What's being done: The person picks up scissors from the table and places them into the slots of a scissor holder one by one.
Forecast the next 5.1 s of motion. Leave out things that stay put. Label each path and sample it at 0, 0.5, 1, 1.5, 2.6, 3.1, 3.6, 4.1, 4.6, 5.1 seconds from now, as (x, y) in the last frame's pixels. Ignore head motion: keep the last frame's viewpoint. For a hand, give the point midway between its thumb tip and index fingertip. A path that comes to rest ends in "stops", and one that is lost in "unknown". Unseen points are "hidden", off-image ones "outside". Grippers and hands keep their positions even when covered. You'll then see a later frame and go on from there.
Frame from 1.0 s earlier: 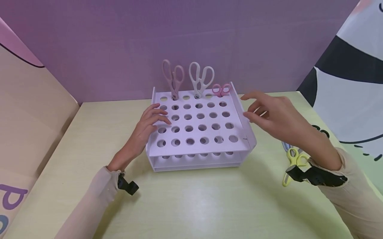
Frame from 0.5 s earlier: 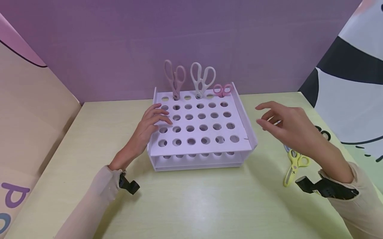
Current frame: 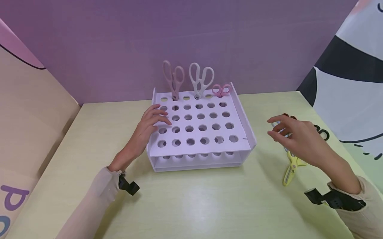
yellow scissors: (294, 165) (294, 165) (294, 165) (294, 168) (293, 174) (295, 184) (298, 170) (297, 162) (298, 157) (298, 152)
right hand: (273, 130) (289, 144) (295, 156) (295, 158) (297, 164) (297, 168) (301, 155) (307, 146) (308, 144) (311, 137)

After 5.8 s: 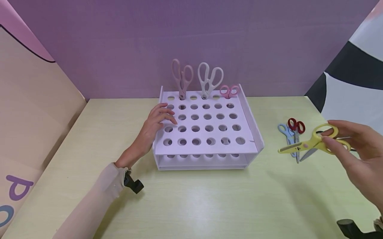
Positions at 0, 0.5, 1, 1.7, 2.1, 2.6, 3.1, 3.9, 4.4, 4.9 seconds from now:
yellow scissors: (311, 144) (313, 134) (302, 122) (276, 106) (262, 101) (246, 105) (238, 107) (233, 112) stops
right hand: (329, 130) (334, 120) (323, 110) (294, 95) (277, 89) (256, 94) (242, 99) (235, 106) (234, 109) (242, 108)

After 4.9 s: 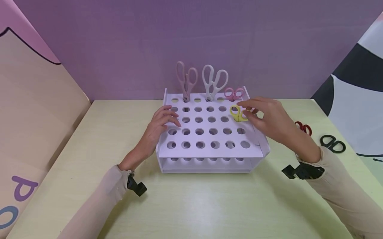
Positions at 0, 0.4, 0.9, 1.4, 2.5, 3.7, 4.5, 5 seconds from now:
black-handled scissors: (329, 147) (329, 147) (329, 147) (329, 147) (326, 148) (323, 153) (332, 152) (333, 141)
right hand: (247, 111) (259, 114) (280, 118) (299, 122) (327, 138) (329, 144) (332, 140) (338, 125)

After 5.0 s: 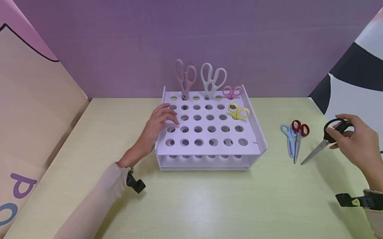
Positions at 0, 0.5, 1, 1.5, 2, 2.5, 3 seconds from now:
black-handled scissors: (328, 139) (324, 137) (320, 133) (316, 130) (314, 125) (312, 123) hidden
right hand: (335, 124) (333, 121) (331, 118) (329, 115) (335, 110) (339, 112) unknown

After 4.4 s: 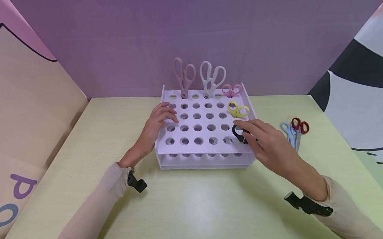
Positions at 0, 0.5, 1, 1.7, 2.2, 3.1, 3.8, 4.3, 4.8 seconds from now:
red-handled scissors: (299, 133) (299, 133) (299, 133) (299, 133) (299, 133) (298, 132) (297, 132) (296, 131) (290, 128)
light blue scissors: (290, 135) (290, 135) (290, 135) (290, 135) (290, 135) (290, 135) (290, 132) (286, 132) (280, 129)

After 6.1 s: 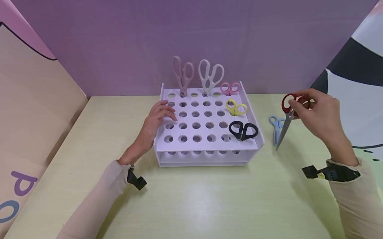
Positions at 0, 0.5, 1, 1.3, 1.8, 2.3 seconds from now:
red-handled scissors: (291, 113) (295, 108) (298, 103) (298, 101) (298, 95) (292, 91)
right hand: (296, 101) (303, 93) (310, 86) (312, 82) (315, 77) (308, 75)

